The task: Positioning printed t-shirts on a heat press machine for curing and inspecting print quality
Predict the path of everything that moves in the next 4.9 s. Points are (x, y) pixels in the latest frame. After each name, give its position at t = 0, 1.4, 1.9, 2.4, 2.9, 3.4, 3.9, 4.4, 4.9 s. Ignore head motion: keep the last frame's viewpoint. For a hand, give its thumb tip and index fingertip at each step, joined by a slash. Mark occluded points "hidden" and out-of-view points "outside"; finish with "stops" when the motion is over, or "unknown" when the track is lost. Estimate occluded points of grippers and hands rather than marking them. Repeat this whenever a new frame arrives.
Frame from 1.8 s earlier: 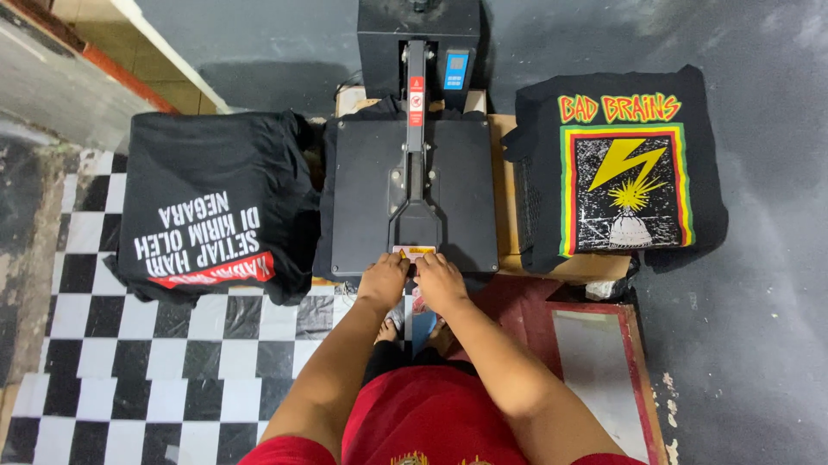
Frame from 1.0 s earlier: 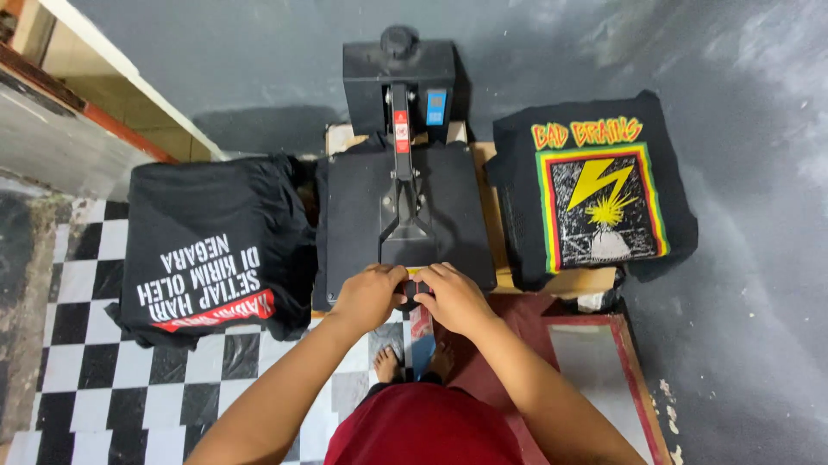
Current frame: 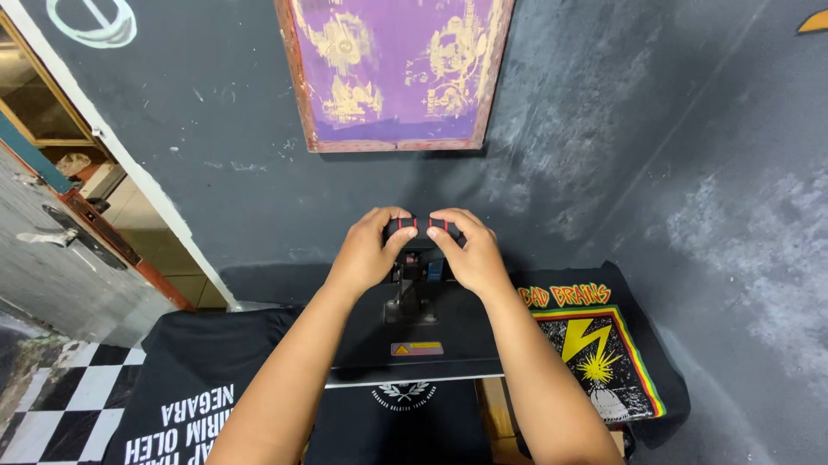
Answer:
black heat press lid with lever handle: (411, 316) (405, 332) stops
black t-shirt with white skull print: (404, 408) (395, 412) (392, 400) (396, 414) (399, 451) (393, 450) outside outside outside
left hand: (412, 234)/(406, 220) outside/(316, 455) (304, 456)/(295, 457) (299, 459)/(301, 459) outside outside outside outside outside
right hand: (432, 234)/(431, 218) (463, 459)/(466, 447) (472, 462)/(482, 448) (490, 439)/(488, 440) (466, 459)/(466, 457) (466, 452)/(468, 443) (462, 452)/(467, 445) outside/(480, 447) outside

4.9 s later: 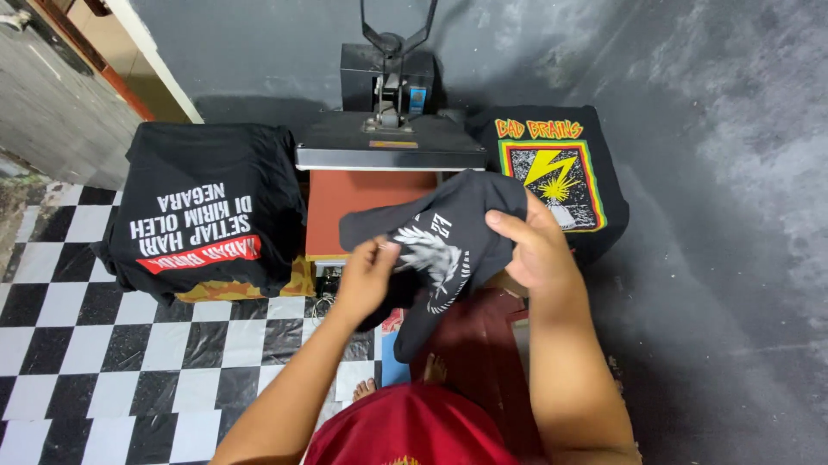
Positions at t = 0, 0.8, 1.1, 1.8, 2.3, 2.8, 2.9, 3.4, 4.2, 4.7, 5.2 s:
black t-shirt with white skull print: (433, 252) (444, 238) (463, 211) (492, 234) (490, 225) (485, 226) (475, 229) (397, 243) (346, 263) (338, 277) (361, 275)
left hand: (397, 247)/(400, 259) (440, 194)/(420, 185) (442, 199)/(422, 185) (437, 175)/(455, 182) (442, 173)/(458, 183) (441, 180)/(453, 191) (431, 178)/(448, 190) (375, 191)/(377, 200) (308, 216)/(321, 219) (320, 243)/(316, 236) (310, 233)/(312, 232)
right hand: (489, 221)/(490, 192) (443, 180)/(442, 181) (452, 162)/(449, 160) (505, 172)/(496, 175) (507, 176)/(499, 178) (494, 171)/(486, 172) (488, 174)/(482, 174) (414, 189)/(414, 198) (365, 209)/(381, 201) (360, 238)/(369, 217) (385, 228)/(389, 216)

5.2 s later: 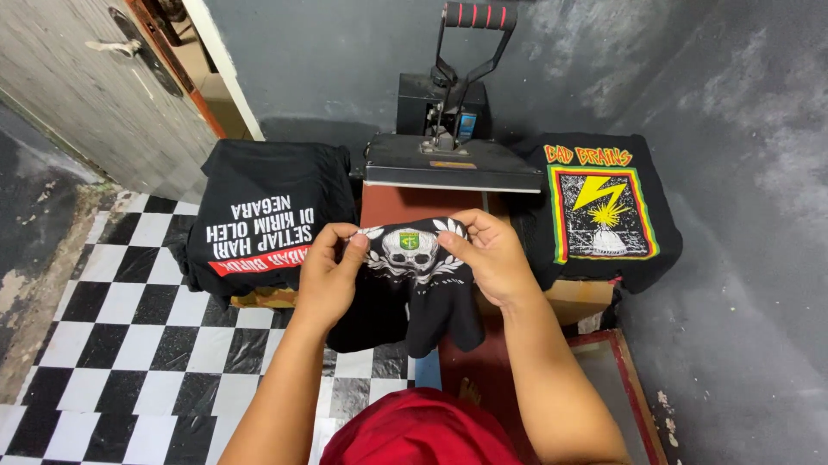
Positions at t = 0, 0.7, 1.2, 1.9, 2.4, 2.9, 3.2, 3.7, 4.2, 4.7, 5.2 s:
black t-shirt with white skull print: (410, 282) (429, 295) (415, 299) (424, 298) (404, 277) (429, 289) (428, 294) (420, 293) (425, 298) (430, 292) (430, 314)
left hand: (362, 240)/(364, 238) (428, 281)/(409, 259) (417, 270)/(410, 252) (413, 253)/(414, 236) (360, 214)/(372, 216) (413, 264)/(413, 263) (394, 255)/(407, 265) (400, 251)/(402, 267) (421, 272)/(403, 270) (410, 284)/(397, 275) (417, 329)/(427, 277)
right hand: (437, 237)/(440, 226) (447, 265)/(447, 256) (444, 276)/(441, 260) (432, 265)/(433, 259) (413, 284)/(425, 266) (444, 232)/(446, 227) (441, 248)/(461, 218) (442, 260)/(438, 256) (445, 260)/(444, 265) (439, 274)/(433, 266) (444, 281)/(434, 279)

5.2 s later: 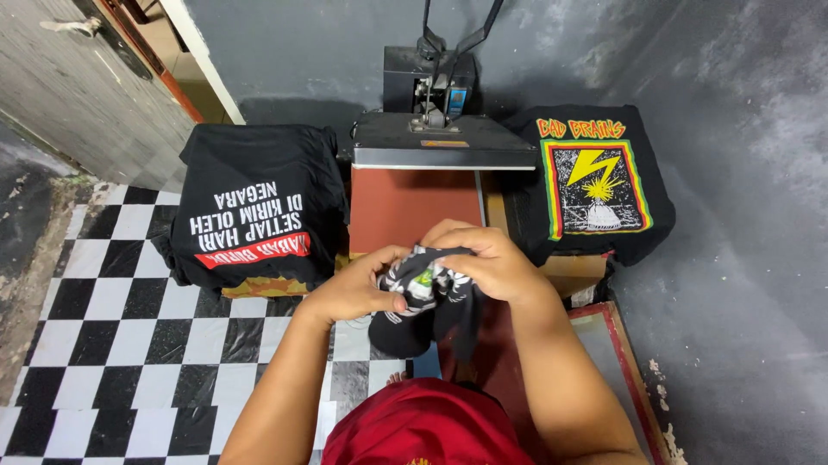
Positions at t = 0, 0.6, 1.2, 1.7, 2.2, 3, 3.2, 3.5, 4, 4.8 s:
black t-shirt with white skull print: (426, 294) (413, 264) (409, 272) (421, 276) (412, 270) (424, 260) (438, 253) (484, 253) (580, 259) (659, 221)
left hand: (414, 310)/(422, 256) (401, 244)/(378, 253) (385, 270)/(388, 257) (396, 246)/(376, 240) (366, 290)/(363, 272) (345, 226)/(339, 211) (371, 209)/(365, 204) (401, 201)/(396, 197) (497, 207)/(475, 207) (595, 125)/(578, 120)
right hand: (439, 260)/(429, 259) (441, 278)/(435, 266) (441, 227)/(443, 220) (453, 233)/(459, 225) (449, 236)/(454, 217) (519, 245)/(517, 235) (522, 234)/(525, 232) (558, 244)/(566, 230) (669, 219)/(662, 215) (761, 133)/(750, 132)

